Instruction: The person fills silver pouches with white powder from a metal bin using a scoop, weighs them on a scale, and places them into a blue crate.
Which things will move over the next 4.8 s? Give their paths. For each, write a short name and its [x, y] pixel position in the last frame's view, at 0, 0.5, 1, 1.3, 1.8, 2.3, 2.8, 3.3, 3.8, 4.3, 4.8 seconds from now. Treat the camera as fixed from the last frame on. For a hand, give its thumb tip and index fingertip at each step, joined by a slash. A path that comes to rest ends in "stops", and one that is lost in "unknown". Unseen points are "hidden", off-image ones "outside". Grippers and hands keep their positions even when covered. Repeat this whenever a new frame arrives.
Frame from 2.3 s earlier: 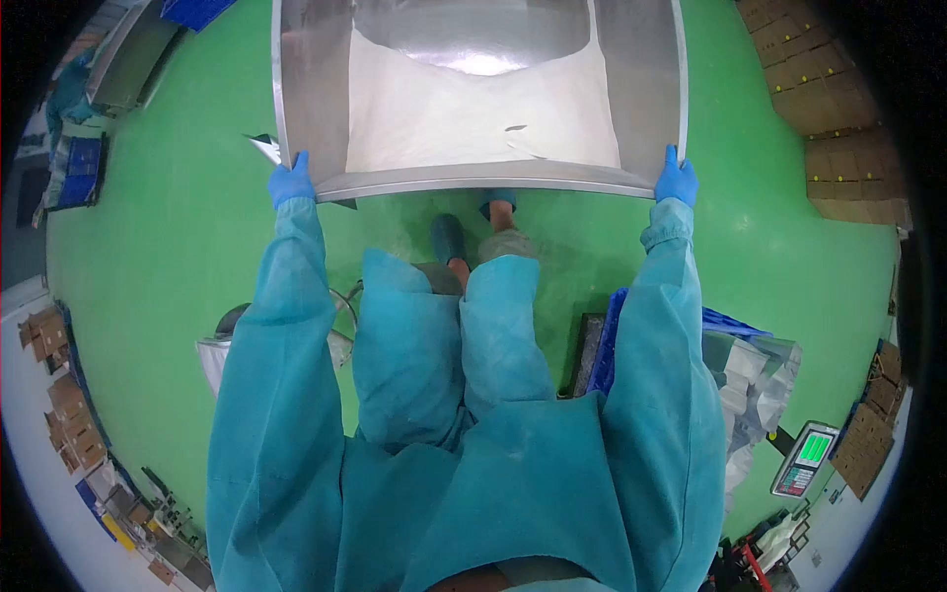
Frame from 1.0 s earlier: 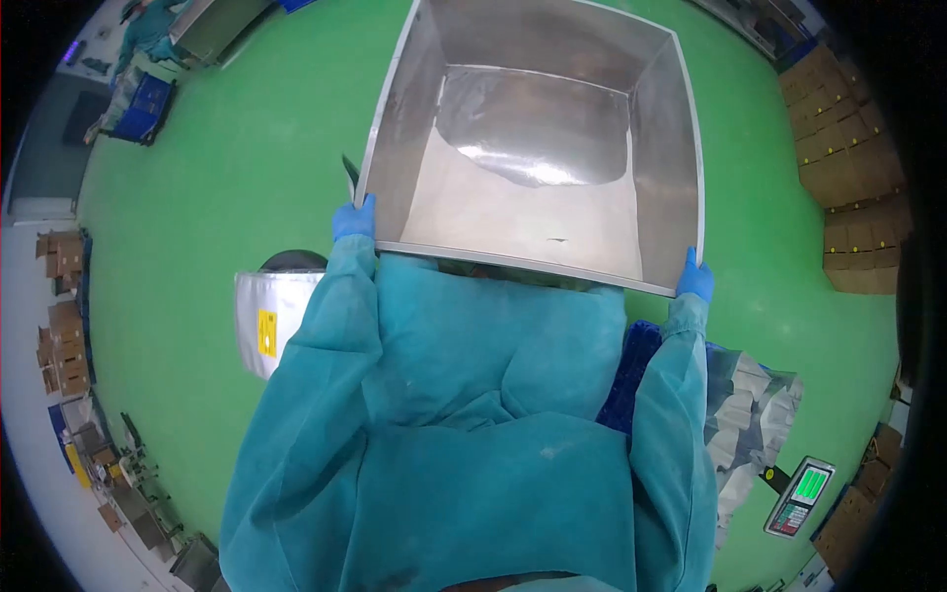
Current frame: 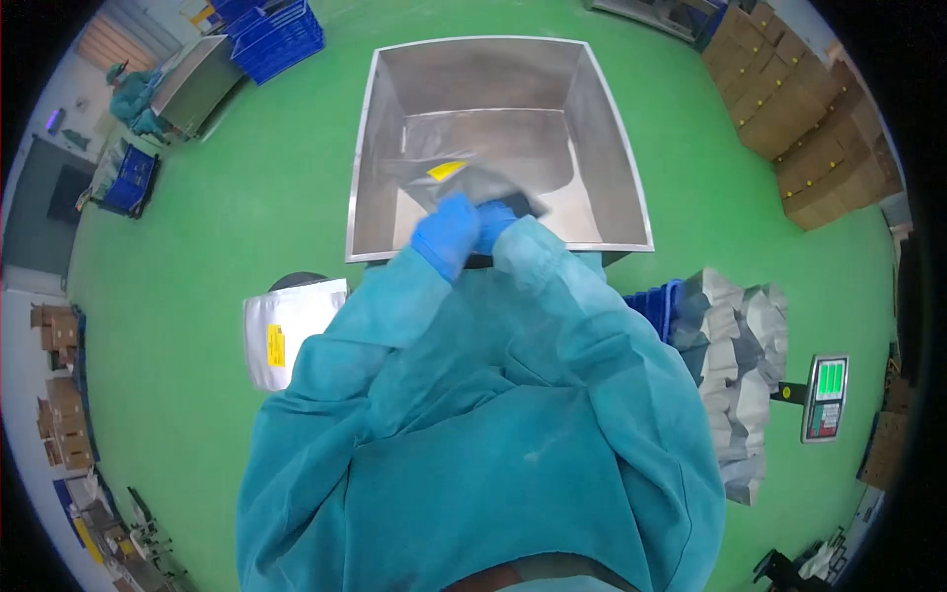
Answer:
metal scoop: hidden hidden [524, 235] [538, 244] [518, 226] [519, 222] [497, 197] [458, 156] [477, 166] [493, 176] [438, 139]
silver pouch with yellow label: [471, 186] [454, 172] [434, 189] [443, 192] [439, 197] [435, 205] [433, 210] [437, 198] [439, 195] [434, 200] [441, 172]
left hand: [469, 227]/[468, 224] [441, 169]/[437, 167] [418, 197]/[415, 192] [424, 202]/[422, 197] [430, 202]/[429, 199] [447, 209]/[443, 202] [459, 211]/[457, 203] [446, 203]/[441, 193] [449, 201]/[445, 189] [451, 201]/[446, 188] [431, 180]/[429, 169]
right hand: [464, 227]/[466, 223] [467, 167]/[465, 166] [530, 239]/[537, 237] [551, 255]/[561, 253] [545, 223]/[550, 220] [521, 244]/[523, 244] [526, 192]/[531, 189] [465, 162]/[469, 157] [487, 238]/[488, 239] [521, 164]/[523, 161] [449, 141]/[454, 140]

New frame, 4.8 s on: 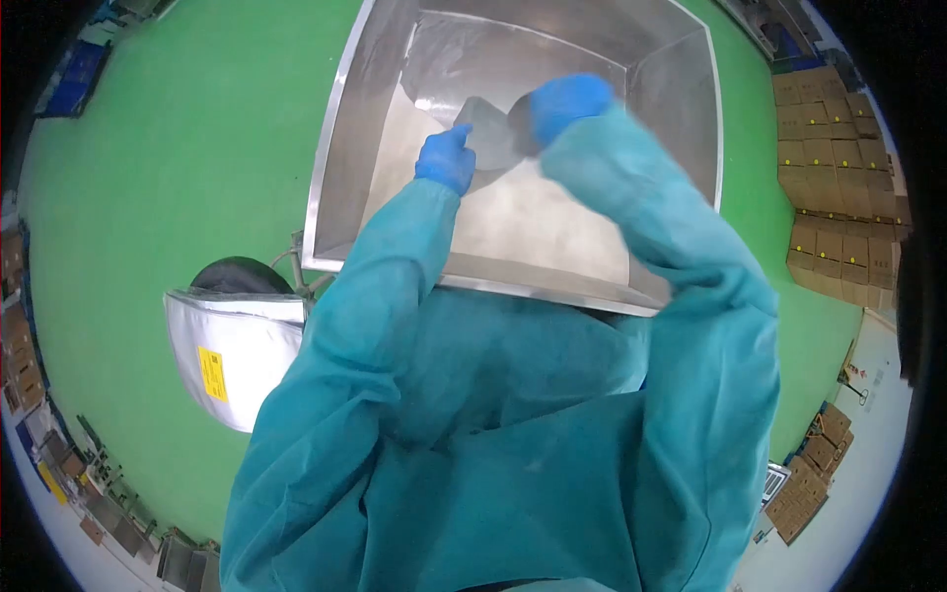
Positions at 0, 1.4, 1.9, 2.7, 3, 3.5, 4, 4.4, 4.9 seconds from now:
metal scoop: [525, 121] [553, 131] [524, 104] [583, 156] [520, 131] [537, 234] hidden hidden hidden
silver pouch with yellow label: [482, 141] [486, 139] [472, 135] [487, 140] [475, 133] [484, 143] [484, 180] [498, 268] [746, 570]
left hand: [464, 151]/[463, 127] [483, 163]/[479, 131] [448, 137]/[446, 113] [469, 153]/[472, 130] [469, 155]/[468, 128] [469, 161]/[478, 153] [409, 209]/[415, 210] [518, 279]/[524, 277] [518, 365]/[533, 321]
right hand: [542, 131]/[546, 126] [600, 131]/[603, 120] [547, 114]/[550, 105] [629, 153]/[641, 162] [566, 119]/[576, 116] [550, 188]/[560, 174] [534, 227]/[535, 212] [542, 315]/[550, 294] outside

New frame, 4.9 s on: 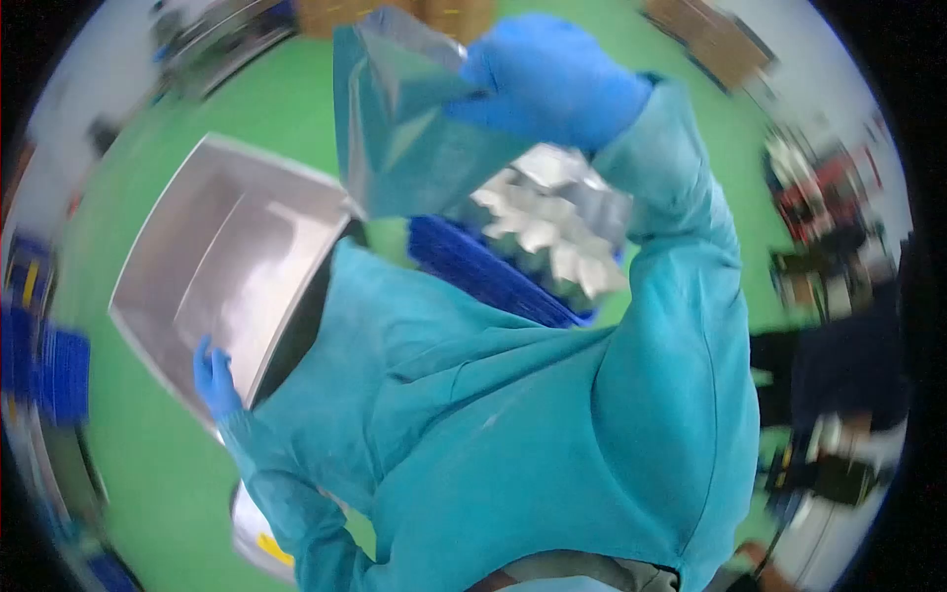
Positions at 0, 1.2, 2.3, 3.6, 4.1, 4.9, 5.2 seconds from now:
silver pouch with yellow label: [414, 118] [540, 165] stops
silver pouch with yellow label: [259, 533] [259, 533] [278, 528] [233, 408] [171, 368] [188, 375] [179, 375]
left hand: [217, 350]/[207, 337] [306, 305]/[303, 295] [297, 508]/[307, 514] [313, 343]/[306, 336] [176, 383]/[179, 384] [192, 401]/[183, 400] [172, 417]/[161, 410]
right hand: [454, 116]/[481, 93] [519, 208]/[512, 197] [322, 350]/[320, 341] [300, 372]/[288, 370] [218, 378]/[213, 375] [237, 366]/[244, 370] [234, 280]/[238, 287]

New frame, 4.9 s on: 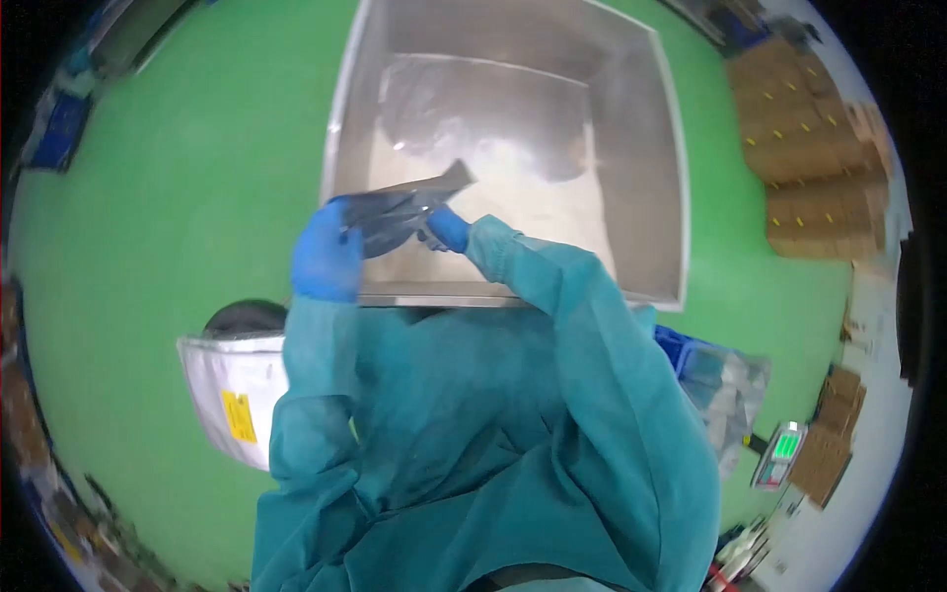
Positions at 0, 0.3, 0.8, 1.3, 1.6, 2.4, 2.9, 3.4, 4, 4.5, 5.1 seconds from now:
metal scoop: hidden hidden hidden hidden hidden [506, 215] [415, 170] [436, 237] [445, 142] [504, 176] [468, 241]
silver pouch with yellow label: [402, 210] [485, 257] [585, 388] [580, 384] [518, 326] [355, 121] [378, 114] [428, 149] [433, 144] [443, 146] [450, 146]
left hand: [354, 225]/[344, 203] [319, 250]/[312, 212] [437, 299]/[439, 259] [426, 307]/[426, 263] [402, 263]/[405, 227] [338, 159]/[343, 145] [344, 159]/[347, 143] [407, 172]/[407, 164] [421, 167]/[416, 156] [421, 168]/[417, 154] [429, 174]/[427, 155]
right hand: [416, 213]/[417, 226] [573, 211]/[566, 221] [742, 490]/[734, 496] [732, 485]/[730, 484] [727, 395]/[725, 386] [508, 198]/[511, 198] [431, 196]/[435, 194] [463, 228]/[466, 227] [468, 140]/[473, 138] [520, 174]/[529, 172] [508, 231]/[506, 228]

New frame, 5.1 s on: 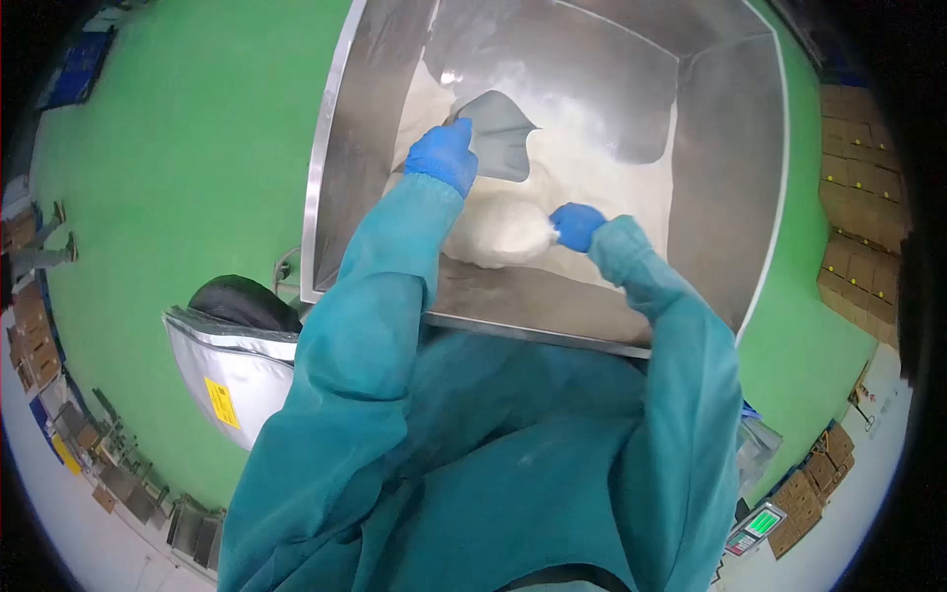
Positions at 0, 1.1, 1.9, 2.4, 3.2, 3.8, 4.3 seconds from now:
metal scoop: [503, 232] [494, 176] [551, 148] [537, 106] [592, 142] [554, 231] [544, 262]
silver pouch with yellow label: [491, 136] [485, 124] [480, 114] [479, 122] [488, 122] [475, 130] [493, 158]
left hand: [462, 153]/[464, 124] [452, 135]/[445, 105] [455, 138]/[452, 104] [444, 134]/[445, 104] [459, 144]/[457, 112] [441, 153]/[448, 136] [445, 209]/[444, 201]
right hand: [555, 233]/[553, 226] [515, 181]/[524, 177] [604, 142]/[612, 141] [558, 133]/[568, 120] [642, 145]/[656, 153] [581, 206]/[594, 184] [564, 199]/[567, 194]

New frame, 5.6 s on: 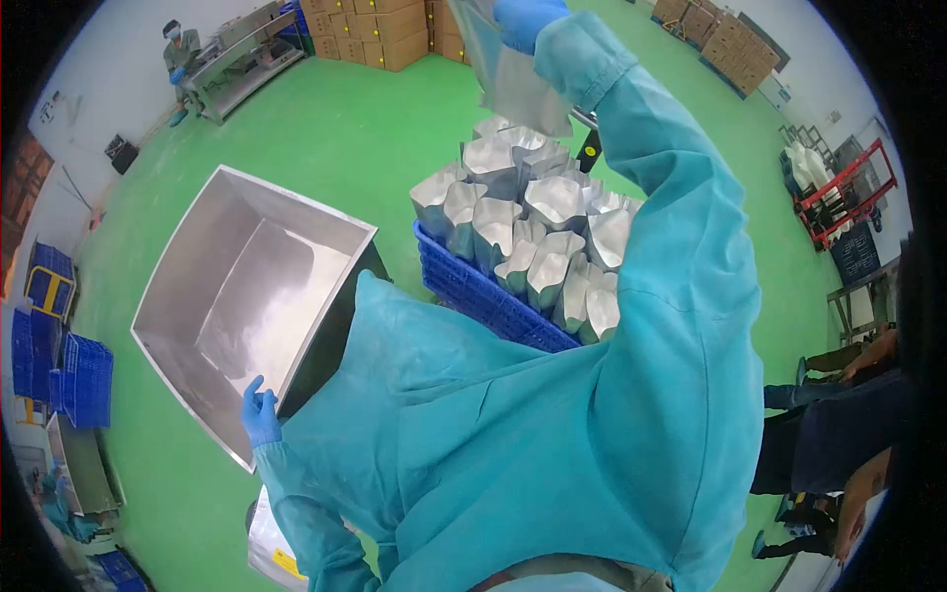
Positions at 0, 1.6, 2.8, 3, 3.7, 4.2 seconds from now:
silver pouch with yellow label: [511, 67] [514, 139] hidden hidden hidden hidden
silver pouch with yellow label: [275, 545] [292, 534] [278, 515] [276, 512] [204, 393] [203, 395]
left hand: [269, 394]/[261, 379] [308, 503]/[299, 516] [258, 491]/[249, 497] [265, 449]/[256, 447] [202, 407]/[202, 407] [209, 421]/[212, 423]
right hand: [501, 30]/[505, 29] [351, 348]/[348, 324] [277, 438]/[281, 435] [302, 445]/[293, 443] [223, 412]/[217, 411] [292, 416]/[289, 412]

